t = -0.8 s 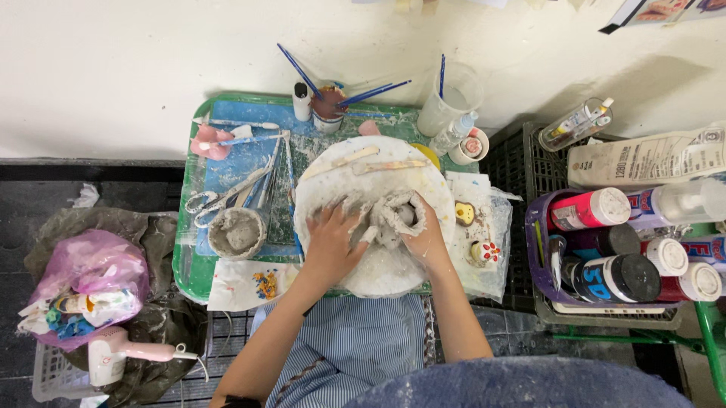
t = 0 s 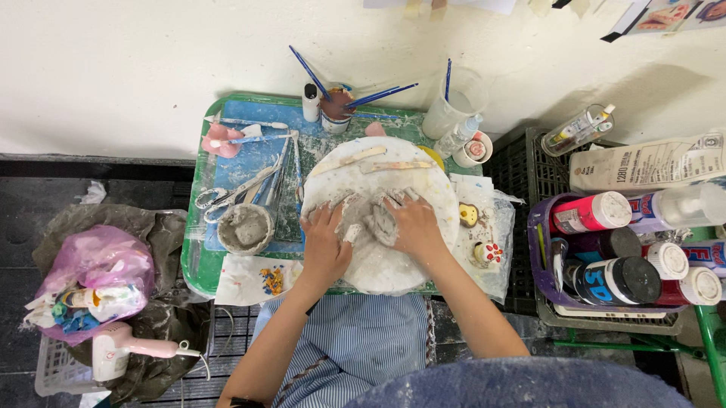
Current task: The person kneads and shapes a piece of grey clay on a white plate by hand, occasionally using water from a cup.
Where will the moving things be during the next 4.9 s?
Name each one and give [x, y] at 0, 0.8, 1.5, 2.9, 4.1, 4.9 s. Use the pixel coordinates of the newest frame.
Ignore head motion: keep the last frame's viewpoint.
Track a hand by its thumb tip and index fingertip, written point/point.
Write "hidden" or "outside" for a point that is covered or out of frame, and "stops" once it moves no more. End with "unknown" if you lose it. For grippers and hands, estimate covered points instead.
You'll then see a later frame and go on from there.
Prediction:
grey clay piece being shaped: [387, 221] [400, 204] [394, 193] [398, 224] [391, 222] [412, 218]
small white cat figurine: [252, 131] [252, 131] [252, 131] [252, 131] [266, 145] [392, 208]
left hand: [343, 242]/[340, 205] [346, 240]/[334, 198] [349, 242]/[334, 199] [302, 218]/[294, 195] [270, 146]/[246, 148] [380, 224]/[372, 194]
right hand: [377, 231]/[384, 197] [423, 224]/[436, 176] [383, 203]/[399, 177] [400, 250]/[401, 201] [389, 247]/[385, 198] [407, 236]/[423, 197]

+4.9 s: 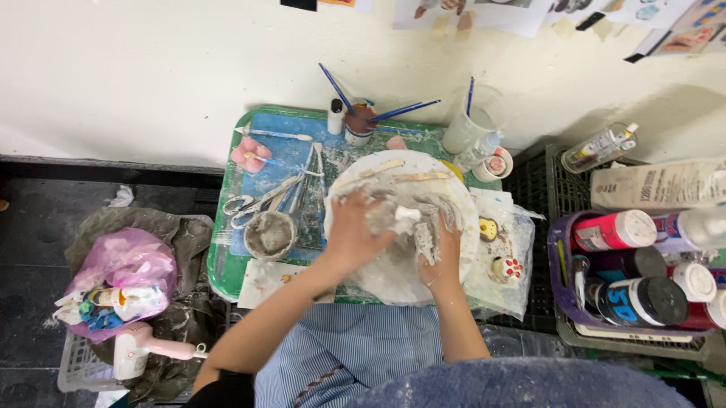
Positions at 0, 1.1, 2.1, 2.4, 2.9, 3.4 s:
small white cat figurine: [406, 219] [409, 226] [379, 255] stops
left hand: [393, 234]/[386, 204] [409, 246]/[396, 211] [351, 267]/[343, 239] [319, 267]/[307, 242] [234, 220]/[224, 199] [240, 214]/[226, 192]
right hand: [419, 248]/[436, 210] [418, 243]/[426, 213] [422, 262]/[451, 230] [394, 279]/[402, 238] [402, 291]/[407, 245] [408, 295]/[411, 252]

